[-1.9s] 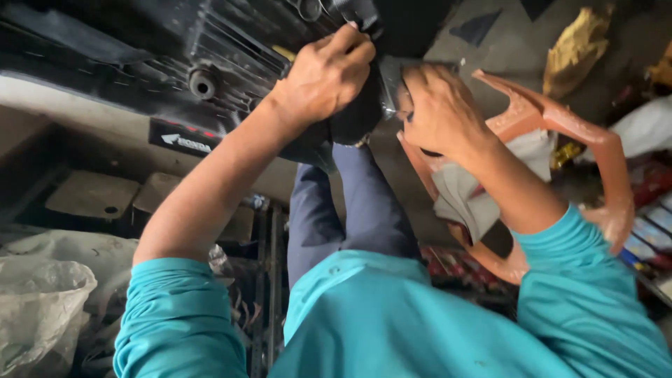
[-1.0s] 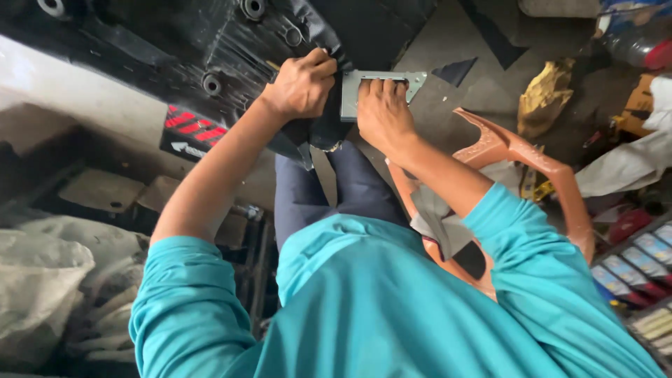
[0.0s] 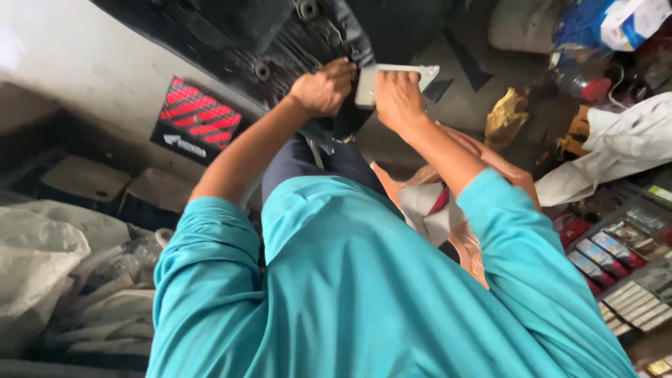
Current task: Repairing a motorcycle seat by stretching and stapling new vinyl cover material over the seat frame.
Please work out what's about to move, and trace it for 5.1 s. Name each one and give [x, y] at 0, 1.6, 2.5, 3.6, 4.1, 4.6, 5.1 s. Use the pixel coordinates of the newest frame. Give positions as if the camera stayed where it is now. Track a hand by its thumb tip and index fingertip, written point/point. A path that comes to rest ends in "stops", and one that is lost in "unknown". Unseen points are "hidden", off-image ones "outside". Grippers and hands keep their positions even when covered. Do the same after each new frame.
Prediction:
black motorcycle seat with vinyl cover: [242, 37] [308, 74] [185, 21] [222, 10] [220, 15] [236, 24] [231, 27]
left hand: [340, 99]/[344, 85] [282, 89]/[264, 78] [341, 107]/[356, 67] [350, 128]/[361, 72] [355, 103]/[341, 35] [347, 101]/[340, 32] [341, 97]/[338, 31]

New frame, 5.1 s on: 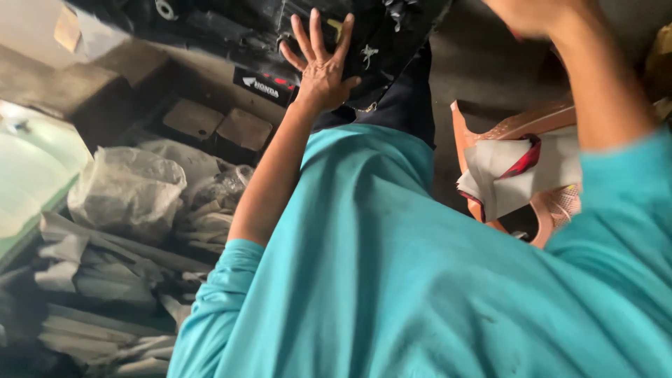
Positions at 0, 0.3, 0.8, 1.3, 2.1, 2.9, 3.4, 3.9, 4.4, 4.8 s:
black motorcycle seat with vinyl cover: [242, 26] [222, 14] [222, 34] [234, 24] [239, 11] outside [243, 21] [270, 33] [280, 25] [290, 22]
silver staple gun with red handle: hidden [404, 97] [377, 92] [474, 96] [407, 103] [407, 83] [405, 104] [408, 100] [473, 111] [465, 106]
left hand: [358, 82]/[350, 16] [358, 77]/[354, 17] [354, 71]/[347, 23] [372, 79]/[381, 61] [384, 81]/[383, 76] [382, 93]/[385, 71] [383, 73]/[383, 67] [390, 69]/[400, 57] [393, 88]/[393, 65] [408, 92]/[403, 67]
right hand: [528, 20]/[517, 9] [412, 118]/[398, 97] [367, 98]/[373, 112] [458, 114]/[463, 111] [419, 125]/[412, 98] [405, 95]/[411, 92] [412, 121]/[407, 116] [404, 106]/[408, 116] [461, 121]/[459, 120] [452, 122]/[454, 114]

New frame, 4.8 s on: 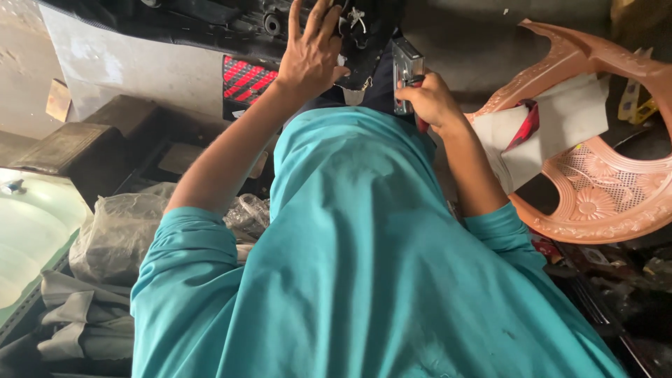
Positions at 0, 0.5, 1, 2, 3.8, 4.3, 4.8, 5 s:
black motorcycle seat with vinyl cover: [210, 23] [207, 23] [208, 22] [222, 42] hidden hidden hidden [286, 6]
silver staple gun with red handle: [407, 76] [418, 66] [391, 78] [373, 83] [353, 87] [360, 68] [419, 20] [455, 30]
left hand: [347, 74]/[335, 49] [345, 76]/[331, 65] [343, 53]/[338, 44] [346, 64]/[336, 56] unknown
right hand: [398, 94]/[399, 86] [408, 84]/[407, 82] [395, 105]/[396, 95] [373, 84]/[365, 87] [354, 75]/[351, 88] [352, 64]/[354, 76] [427, 17]/[419, 11] [457, 15]/[453, 18]

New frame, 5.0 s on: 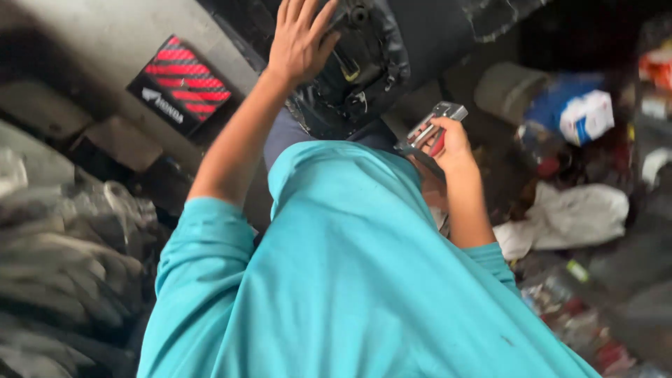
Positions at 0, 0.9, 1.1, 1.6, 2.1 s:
black motorcycle seat with vinyl cover: [320, 37] [325, 26] [320, 3] outside outside
silver staple gun with red handle: [433, 128] [431, 13] stops
left hand: [338, 35]/outside [297, 102]/[292, 98] [259, 51]/[259, 46] [251, 35]/[237, 23] [190, 33]/outside
right hand: [436, 119]/[431, 119] [403, 1]/outside outside outside outside

